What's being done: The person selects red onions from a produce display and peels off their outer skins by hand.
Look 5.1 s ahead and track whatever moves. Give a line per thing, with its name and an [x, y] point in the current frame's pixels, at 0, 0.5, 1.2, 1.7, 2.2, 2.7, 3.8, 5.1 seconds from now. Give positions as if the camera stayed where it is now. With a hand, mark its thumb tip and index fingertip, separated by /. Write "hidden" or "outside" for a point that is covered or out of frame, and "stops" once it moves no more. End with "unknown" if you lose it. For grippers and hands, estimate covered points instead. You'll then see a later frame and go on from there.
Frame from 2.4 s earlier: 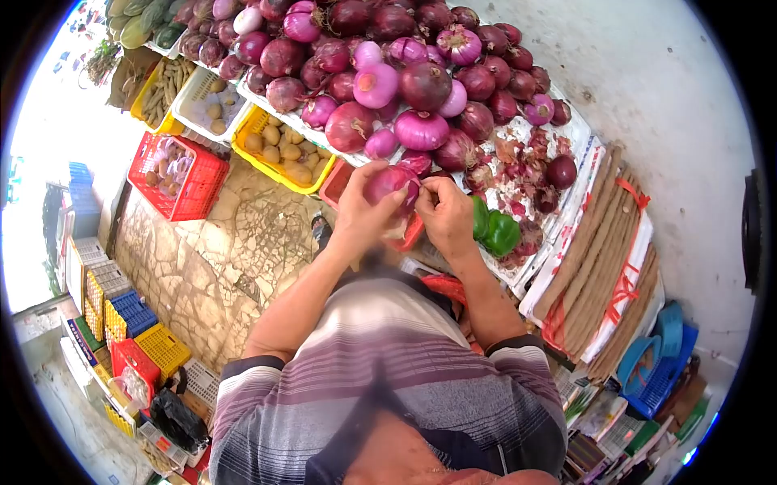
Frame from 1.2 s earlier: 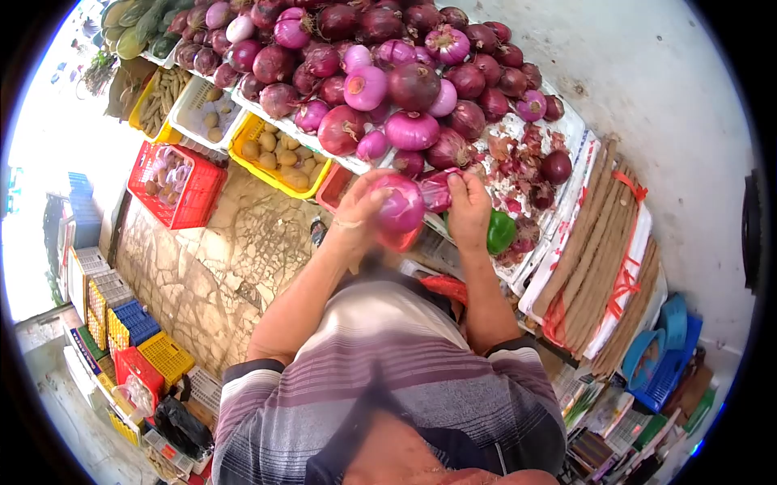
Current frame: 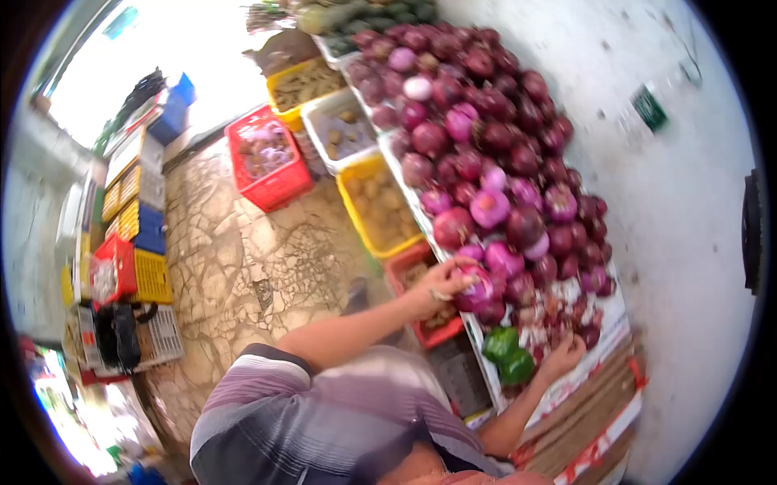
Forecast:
red onion: [474, 287] [479, 286] [479, 286] [472, 287] [476, 292] [468, 284] [470, 290] [465, 302]
left hand: [473, 279]/[475, 264] [484, 292]/[481, 261] [485, 297]/[480, 262] [478, 299]/[471, 262] [480, 307]/[476, 269] [474, 295]/[471, 263] [475, 299]/[472, 268] [454, 273]/[476, 283]
right hand: [572, 334]/[570, 335] [495, 298]/[495, 278] [495, 293]/[491, 275] [494, 289]/[483, 282] [501, 291]/[484, 276] [490, 292]/[485, 270] [487, 295]/[484, 276] [514, 313]/[512, 310]

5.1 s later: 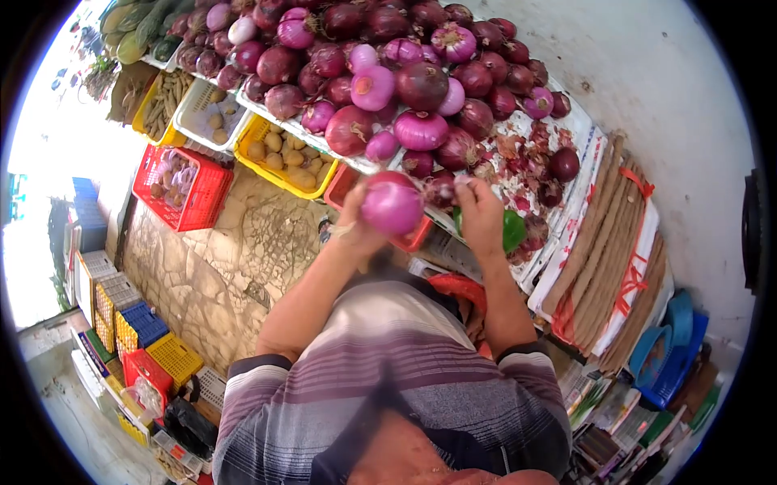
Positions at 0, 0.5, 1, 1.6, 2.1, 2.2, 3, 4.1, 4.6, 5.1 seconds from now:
red onion: [392, 205] [398, 196] [403, 187] [392, 189] [386, 193] [386, 193] [395, 201] [376, 180] [376, 186] [372, 189]
left hand: [357, 184]/[396, 176] [376, 184]/[391, 161] [391, 178]/[395, 158] [404, 202]/[386, 165] [399, 208]/[377, 170] [398, 209]/[376, 171] [398, 213]/[389, 173] [388, 203]/[361, 154] [386, 208]/[360, 158] [383, 209]/[360, 162]
right hand: [459, 184]/[457, 180] [530, 172]/[533, 171] [426, 191]/[424, 161] [408, 188]/[402, 164] [405, 186]/[391, 168] [405, 186]/[392, 168] [407, 191]/[389, 173] [392, 181]/[382, 153] [394, 178]/[380, 157] [391, 182]/[376, 160]

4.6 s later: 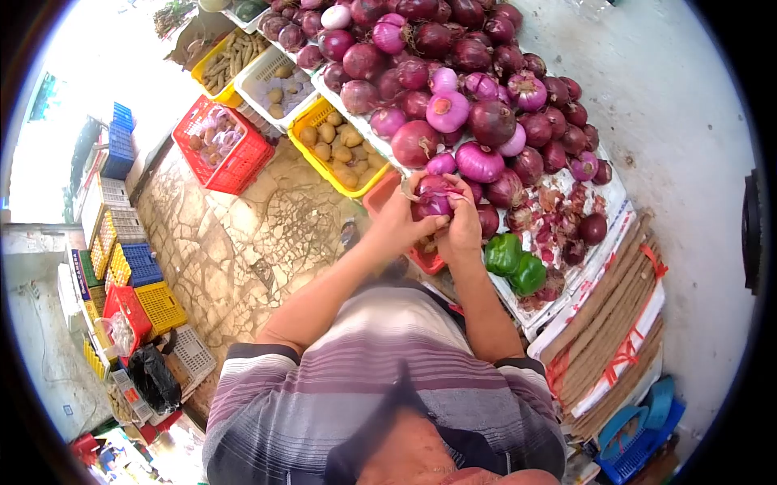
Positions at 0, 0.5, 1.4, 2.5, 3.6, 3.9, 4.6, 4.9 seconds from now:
red onion: [433, 200] [430, 202] [439, 216] [455, 194] [455, 189] [455, 193] [461, 194] [464, 197]
left hand: [438, 223]/[427, 171] [436, 222]/[427, 174] [447, 213]/[441, 183] [452, 191]/[449, 165] [459, 193]/[449, 162] stops
right hand: [451, 198]/[442, 175] [449, 200]/[440, 177] [455, 193]/[453, 186] [528, 216]/[522, 214] [465, 200]/[469, 177] [463, 202]/[471, 180] [457, 203]/[477, 182] [482, 204]/[478, 177]

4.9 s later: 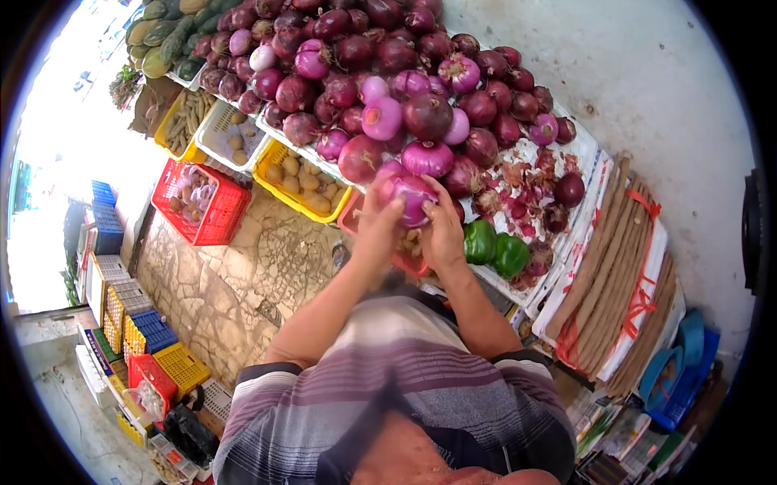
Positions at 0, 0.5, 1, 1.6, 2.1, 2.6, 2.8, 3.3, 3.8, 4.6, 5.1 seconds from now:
red onion: [409, 200] [410, 204] [408, 210] [425, 226] [418, 209] [418, 208] [414, 208] [415, 209] [416, 211] [415, 212] [424, 215]
left hand: [400, 201]/[391, 171] [408, 208]/[395, 176] [391, 200]/[394, 179] [404, 210]/[422, 201] [407, 199]/[413, 182] [409, 203]/[406, 181] [408, 205]/[405, 183] [408, 207]/[404, 184] [418, 215]/[404, 187] [405, 214]/[401, 185] [422, 218]/[415, 188]
right hand: [427, 202]/[420, 176] [432, 200]/[421, 179] [433, 193]/[425, 186] [459, 194]/[450, 193] [526, 203]/[539, 197] [434, 211]/[429, 190] [431, 208]/[425, 189] [430, 210]/[425, 188] [432, 209]/[427, 190] [468, 196]/[453, 196] [437, 215]/[437, 193]

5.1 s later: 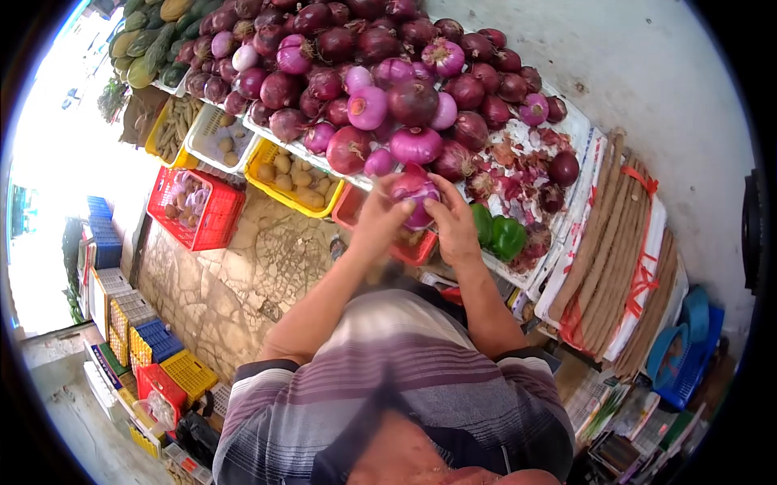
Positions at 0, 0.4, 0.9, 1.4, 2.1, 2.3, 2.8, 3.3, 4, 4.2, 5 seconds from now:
red onion: [415, 201] [404, 202] [407, 204] [407, 220] [399, 203] [404, 200] stops
left hand: [412, 204]/[404, 175] [410, 211]/[393, 178] [411, 218]/[393, 180] [409, 222]/[399, 191] [384, 194]/[387, 174] [389, 185]/[395, 172] [412, 205]/[397, 171] [408, 207]/[391, 174] [412, 210]/[388, 177] [409, 212]/[385, 177] [400, 196]/[387, 169]
right hand: [428, 201]/[427, 179] [419, 200]/[411, 178] [419, 200]/[411, 178] [414, 205]/[412, 196] [534, 183]/[543, 178] [536, 185]/[537, 186] [418, 195]/[415, 172] [413, 194]/[406, 172] [418, 191]/[410, 175] [417, 190]/[407, 176] [404, 190]/[405, 169]

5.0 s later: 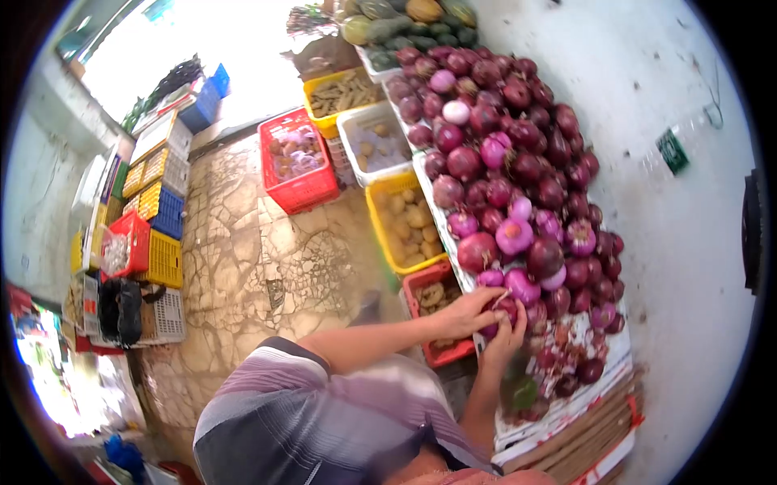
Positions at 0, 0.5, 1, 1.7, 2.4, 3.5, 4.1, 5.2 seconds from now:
red onion: [499, 315] [493, 311] [496, 308] [492, 303] [485, 319] [482, 329] [477, 340] [502, 314]
left hand: [498, 316]/[502, 290] [498, 305]/[498, 286] [500, 303]/[501, 286] [494, 293]/[497, 284] [495, 304]/[496, 302] [493, 311]/[493, 307] [494, 329]/[497, 316] [506, 304]/[509, 290]
right hand: [506, 315]/[514, 300] [502, 315]/[512, 293] [512, 314]/[515, 293] [501, 304]/[506, 287] [502, 314]/[499, 301] [500, 317]/[495, 308] [498, 317]/[492, 311] [557, 361]/[570, 359]

